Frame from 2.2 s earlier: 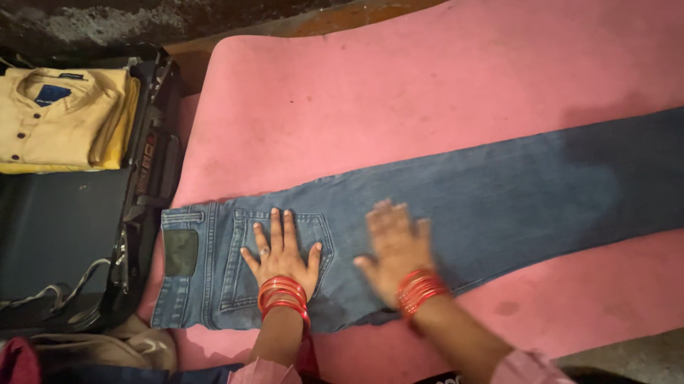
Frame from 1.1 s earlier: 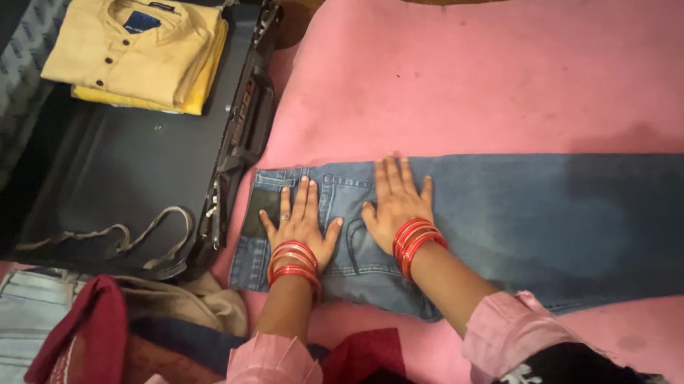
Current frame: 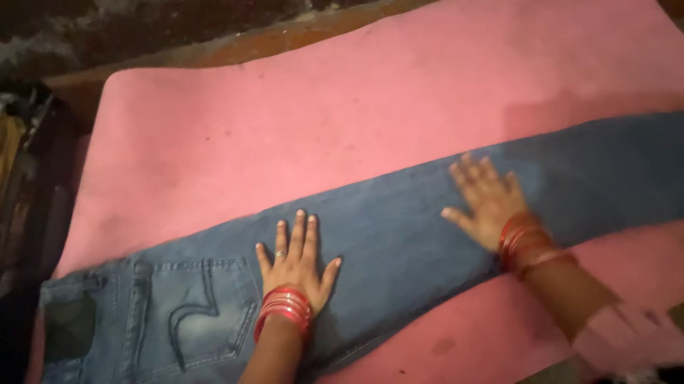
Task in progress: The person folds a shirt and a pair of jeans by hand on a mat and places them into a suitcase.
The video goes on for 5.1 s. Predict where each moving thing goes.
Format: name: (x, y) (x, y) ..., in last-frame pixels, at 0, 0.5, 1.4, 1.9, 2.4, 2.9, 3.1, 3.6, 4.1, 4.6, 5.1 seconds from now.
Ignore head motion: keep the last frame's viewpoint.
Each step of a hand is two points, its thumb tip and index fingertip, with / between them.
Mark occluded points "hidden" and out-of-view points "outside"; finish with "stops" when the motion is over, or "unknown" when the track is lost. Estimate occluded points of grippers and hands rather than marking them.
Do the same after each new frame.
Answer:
blue jeans: (369, 251) (369, 251) (369, 251) (333, 255) stops
left hand: (338, 260)/(309, 214) (400, 306)/(404, 262) (290, 311)/(287, 275) (352, 253)/(324, 205) (337, 242)/(319, 203) stops
right hand: (436, 214)/(445, 166) (468, 269)/(464, 219) (478, 227)/(472, 202) (523, 159)/(535, 156) (402, 231)/(422, 187) (352, 254)/(362, 206) (434, 203)/(460, 161) (353, 253)/(357, 209) (361, 259)/(350, 219) (348, 250)/(345, 209) (365, 246)/(381, 197)

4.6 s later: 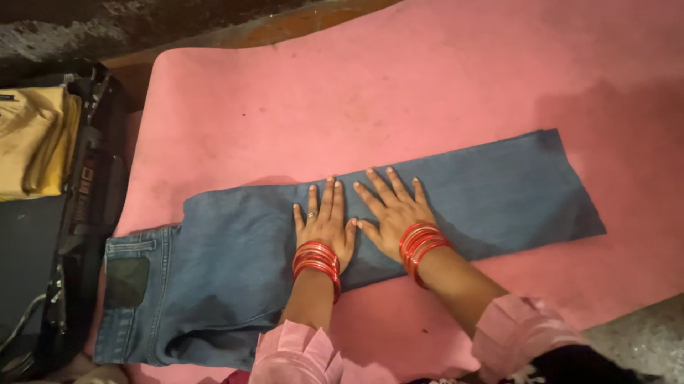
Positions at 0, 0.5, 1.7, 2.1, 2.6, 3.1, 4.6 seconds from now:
left hand: (354, 223)/(337, 183) (354, 220)/(336, 181) (360, 217)/(336, 185) (376, 227)/(357, 185) (379, 225)/(356, 182) (382, 225)/(356, 183) (374, 221)/(358, 182)
right hand: (363, 227)/(360, 187) (379, 224)/(397, 175) (421, 207)/(440, 168) (468, 182)/(492, 140) (437, 222)/(459, 178) (495, 151)/(547, 120) (407, 238)/(422, 194)

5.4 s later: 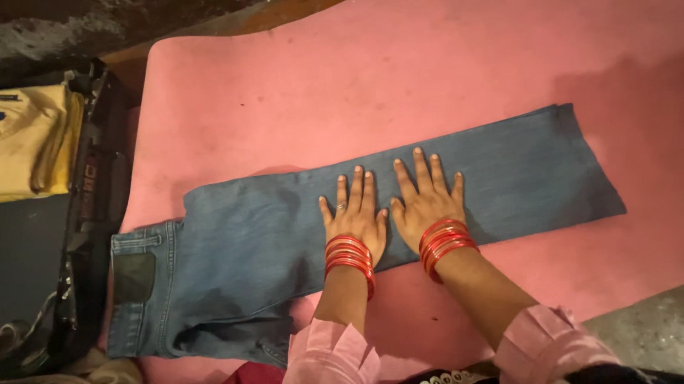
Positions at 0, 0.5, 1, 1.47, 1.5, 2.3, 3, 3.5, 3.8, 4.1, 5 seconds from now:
blue jeans: (353, 222) (353, 222) (353, 222) (339, 235) (339, 230) (460, 300) hidden hidden hidden hidden hidden
left hand: (383, 212)/(367, 172) (372, 266)/(354, 219) (256, 299)/(250, 255) (340, 317)/(337, 300) (365, 337)/(359, 315) (150, 160)/(245, 133) unknown
right hand: (396, 201)/(402, 160) (394, 222)/(396, 179) (352, 290)/(353, 248) (381, 304)/(341, 317) (392, 302)/(349, 312) unknown

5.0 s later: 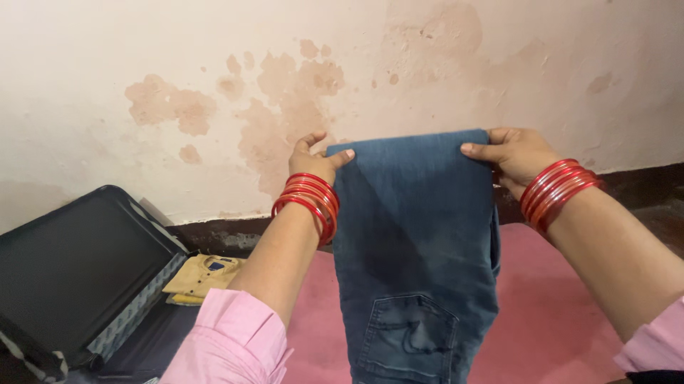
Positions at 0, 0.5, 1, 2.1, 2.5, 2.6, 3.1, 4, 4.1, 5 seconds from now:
blue jeans: (415, 258) (385, 265) (407, 277) (438, 233) (426, 216) (422, 219) (398, 270) (408, 353) (410, 358) (400, 344)
left hand: (350, 154)/(324, 135) (371, 153)/(349, 134) (373, 174)/(341, 130) (361, 309)/(362, 287) (311, 302)/(318, 274) (298, 284)/(298, 259) (269, 270)/(270, 243) (343, 377)/(356, 363) outside/(359, 376) (338, 355)/(325, 338)
right hand: (465, 144)/(460, 142) (395, 176)/(401, 131) (375, 187)/(382, 169) (405, 114)/(400, 101) (454, 99)/(456, 88) (477, 100)/(480, 86) (529, 202)/(516, 188) (531, 374)/(522, 365) outside/(525, 383) (345, 340)/(349, 318)

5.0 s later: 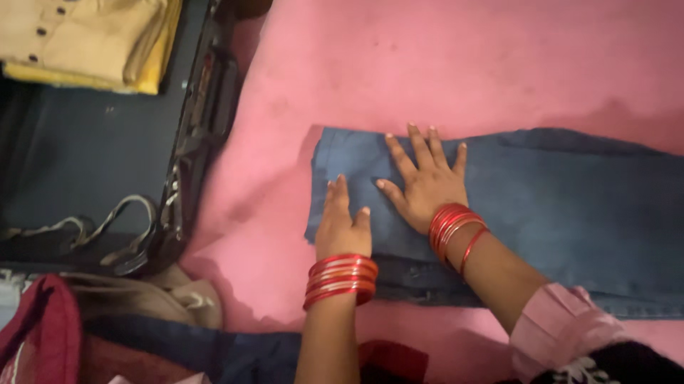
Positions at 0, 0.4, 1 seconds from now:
blue jeans: (502, 219) (503, 229) (516, 234)
left hand: (363, 209)/(337, 174) (326, 229)/(310, 214) (347, 238)/(305, 197)
right hand: (380, 187)/(389, 140) (395, 276)/(384, 236) (451, 304)/(415, 269)

